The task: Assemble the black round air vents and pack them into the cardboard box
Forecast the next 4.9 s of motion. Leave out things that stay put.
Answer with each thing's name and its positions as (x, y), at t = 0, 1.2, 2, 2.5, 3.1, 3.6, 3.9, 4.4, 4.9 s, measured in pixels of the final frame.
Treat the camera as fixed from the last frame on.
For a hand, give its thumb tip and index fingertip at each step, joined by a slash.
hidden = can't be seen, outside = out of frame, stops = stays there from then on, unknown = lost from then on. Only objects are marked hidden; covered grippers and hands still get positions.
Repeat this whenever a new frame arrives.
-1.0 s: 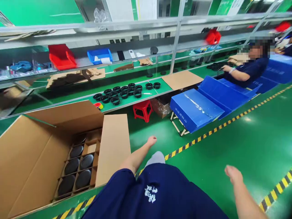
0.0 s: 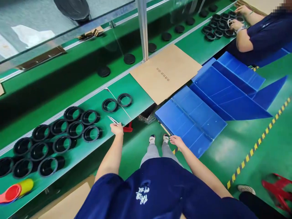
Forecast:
small metal snips: hidden (173, 98) (221, 143) (213, 140) (208, 150) (201, 108) (202, 95) (182, 101) (171, 104)
right hand: (168, 136)/(169, 137) (176, 100)/(174, 101) (222, 143)/(218, 144) (213, 144)/(211, 141) (210, 154)/(207, 152) (202, 110)/(201, 110) (201, 98)/(201, 98) (185, 100)/(182, 102) (173, 103)/(172, 106)

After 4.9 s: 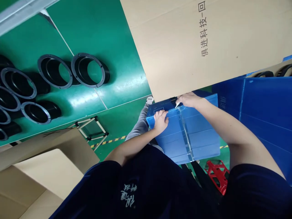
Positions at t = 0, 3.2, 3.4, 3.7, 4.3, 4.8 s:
small metal snips: (178, 104) (132, 62) (137, 59) (137, 61) stops
blue corrugated plastic box: (187, 131) hidden (207, 140) (194, 155) (187, 153) (196, 174)
right hand: (182, 103)/(177, 106) (128, 57)/(124, 52) (135, 74)/(128, 63) (197, 140)/(193, 136) (185, 163)/(181, 161) (193, 190)/(199, 187)

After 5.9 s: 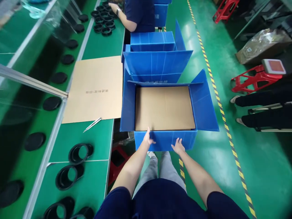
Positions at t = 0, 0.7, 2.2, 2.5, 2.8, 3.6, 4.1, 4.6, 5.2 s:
small metal snips: (93, 125) (93, 125) (93, 125) (94, 129) (89, 135) (96, 132) stops
blue corrugated plastic box: (165, 111) (172, 113) (119, 114) stops
plain cardboard liner sheet: (164, 108) (169, 109) hidden (104, 95) stops
black round louvered vent cover: (10, 193) (10, 193) (10, 193) (10, 193) (10, 193) (15, 211) outside (44, 211) (44, 211)
right hand: (171, 143)/(176, 139) (187, 119)/(186, 121) unknown

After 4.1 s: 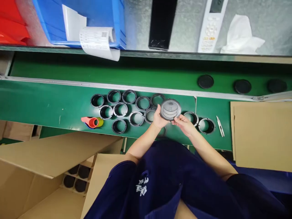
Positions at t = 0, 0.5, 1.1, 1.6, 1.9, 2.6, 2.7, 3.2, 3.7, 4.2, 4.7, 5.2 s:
black round louvered vent cover: (170, 110) (197, 128) (201, 132) (193, 132) (206, 124) (209, 124) stops
black round louvered vent cover: (205, 82) (205, 82) (205, 82) (205, 82) (205, 82) (195, 81) (193, 81) (186, 113) (189, 123) (180, 129) (188, 118) (186, 117)
black round louvered vent cover: (242, 86) (242, 86) (242, 86) (242, 86) (242, 86) (242, 86) (242, 86) (242, 86) (242, 86) (242, 86) (242, 86) (220, 98)
left hand: (159, 103)/(171, 103) (187, 120)/(198, 116) (188, 124)/(206, 126) (191, 123)/(198, 126) (185, 121)/(186, 123) (179, 116)/(182, 118) (181, 113)/(183, 113) (178, 106)/(191, 103) (179, 119)/(195, 116) (177, 123)/(188, 124) (167, 124)/(172, 126) (170, 118)/(173, 118)
right hand: (175, 118)/(175, 120) (210, 131)/(202, 124) (229, 128)/(208, 124) (188, 141)/(193, 122) (198, 129)/(211, 117) unknown

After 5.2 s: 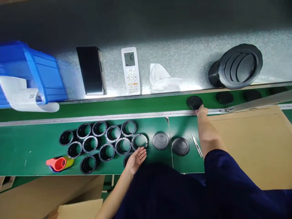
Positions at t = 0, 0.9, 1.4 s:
black round louvered vent cover: (185, 117) (146, 152) (144, 153)
left hand: (140, 149)/(143, 148) (129, 154)/(140, 149) (123, 160)/(138, 154)

